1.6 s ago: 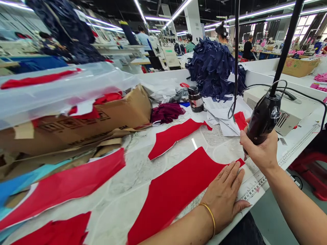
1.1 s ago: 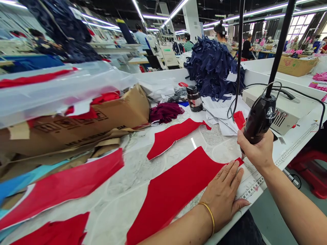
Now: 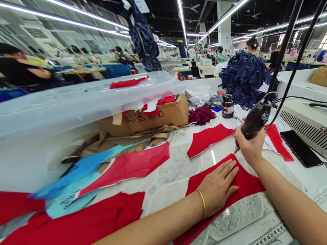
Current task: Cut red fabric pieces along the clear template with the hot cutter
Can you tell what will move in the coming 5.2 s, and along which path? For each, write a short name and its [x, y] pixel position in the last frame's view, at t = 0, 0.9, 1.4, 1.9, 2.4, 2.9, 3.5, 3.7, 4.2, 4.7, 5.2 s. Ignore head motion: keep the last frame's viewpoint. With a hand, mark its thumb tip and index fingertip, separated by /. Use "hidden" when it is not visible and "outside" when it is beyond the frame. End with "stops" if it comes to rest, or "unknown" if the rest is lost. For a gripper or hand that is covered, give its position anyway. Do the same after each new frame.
black hot cutter: [255, 122] [259, 123] [249, 154] [218, 205] [186, 206] [178, 209] [183, 242] outside [202, 168] [204, 144] [199, 156]
left hand: [237, 186]/[238, 169] [239, 189]/[240, 169] [154, 233]/[187, 209] outside/[183, 235] outside/[180, 235] outside/[178, 238] outside/[175, 238] outside/[176, 237] outside/[181, 231] outside/[180, 233] outside/[178, 228]
right hand: [235, 128]/[242, 122] [237, 127]/[244, 124] [229, 153]/[236, 144] [184, 208]/[191, 195] [149, 219]/[159, 198] [145, 216]/[159, 196] outside/[168, 213] outside/[165, 220] [176, 172]/[184, 161] [175, 154]/[188, 147] [170, 168]/[180, 161]

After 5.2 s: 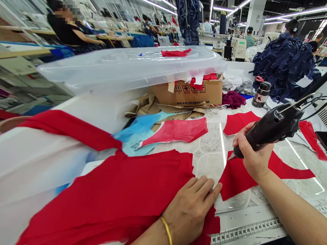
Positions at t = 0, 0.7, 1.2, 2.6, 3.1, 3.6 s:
black hot cutter: [269, 129] [269, 139] [287, 117] [304, 116] [309, 115] [313, 131]
right hand: [237, 134]/[246, 131] [231, 146]/[239, 143] [258, 119]/[264, 114] [275, 117]/[283, 116] [281, 115]/[290, 113] [282, 128]/[293, 122]

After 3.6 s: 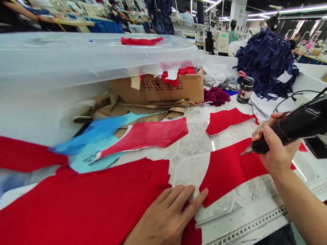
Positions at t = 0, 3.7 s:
black hot cutter: [292, 127] outside
right hand: [262, 125]/[273, 118] [321, 143]/[326, 145]

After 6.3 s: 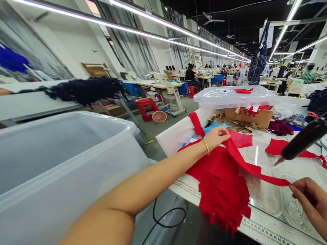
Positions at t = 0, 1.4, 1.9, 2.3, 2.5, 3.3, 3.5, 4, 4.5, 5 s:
red fabric panel: [284, 148] [287, 148] [283, 147] [283, 148] [286, 148] [290, 182] [289, 184] [296, 199] [307, 226] [290, 186]
left hand: [232, 136]/[227, 136] [270, 155]/[268, 150] [266, 151]/[264, 147] [265, 154]/[264, 150] [267, 151]/[265, 148] [269, 196]/[272, 206] [268, 196]/[273, 209] [269, 177]/[250, 181] [260, 178]/[259, 184] [262, 153]/[261, 156]

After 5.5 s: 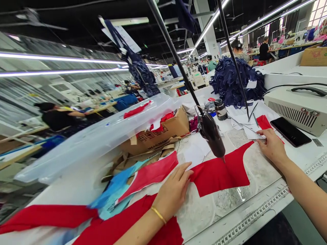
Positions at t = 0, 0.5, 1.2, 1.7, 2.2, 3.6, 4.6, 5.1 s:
red fabric panel: [222, 174] [220, 184] [218, 191] stops
sheer red mesh panel: [152, 174] [152, 174] [152, 174] [152, 174] [152, 174] [152, 174] [158, 170] [160, 163]
left hand: [185, 181]/[194, 177] [181, 230]/[206, 212] [178, 220]/[196, 203] [182, 209]/[196, 194] [183, 208]/[196, 193] [185, 211]/[197, 195] [169, 179]/[169, 175] [158, 156]/[155, 153]
right hand: [258, 140]/[255, 134] [255, 145]/[248, 143] [250, 146]/[250, 149] [251, 148]/[249, 146] [253, 144]/[252, 143] [249, 143]/[248, 141] [252, 146]/[253, 140] [251, 146]/[253, 140]

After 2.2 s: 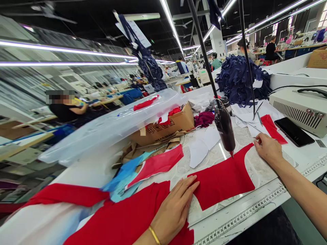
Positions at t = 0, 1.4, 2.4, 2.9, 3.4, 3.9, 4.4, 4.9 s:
sheer red mesh panel: [159, 164] [159, 164] [164, 161] [166, 154] [139, 167] outside outside [217, 231]
left hand: [188, 196]/[200, 184] [189, 198]/[201, 185] [174, 169]/[174, 166] [165, 147]/[161, 144] [136, 139]/[136, 156] unknown
right hand: [256, 141]/[255, 141] [253, 141]/[251, 138] [255, 143]/[257, 137] [255, 143]/[257, 138] [257, 143]/[259, 138] [200, 208]/[186, 235] [241, 209]/[233, 220] [283, 193]/[277, 186]

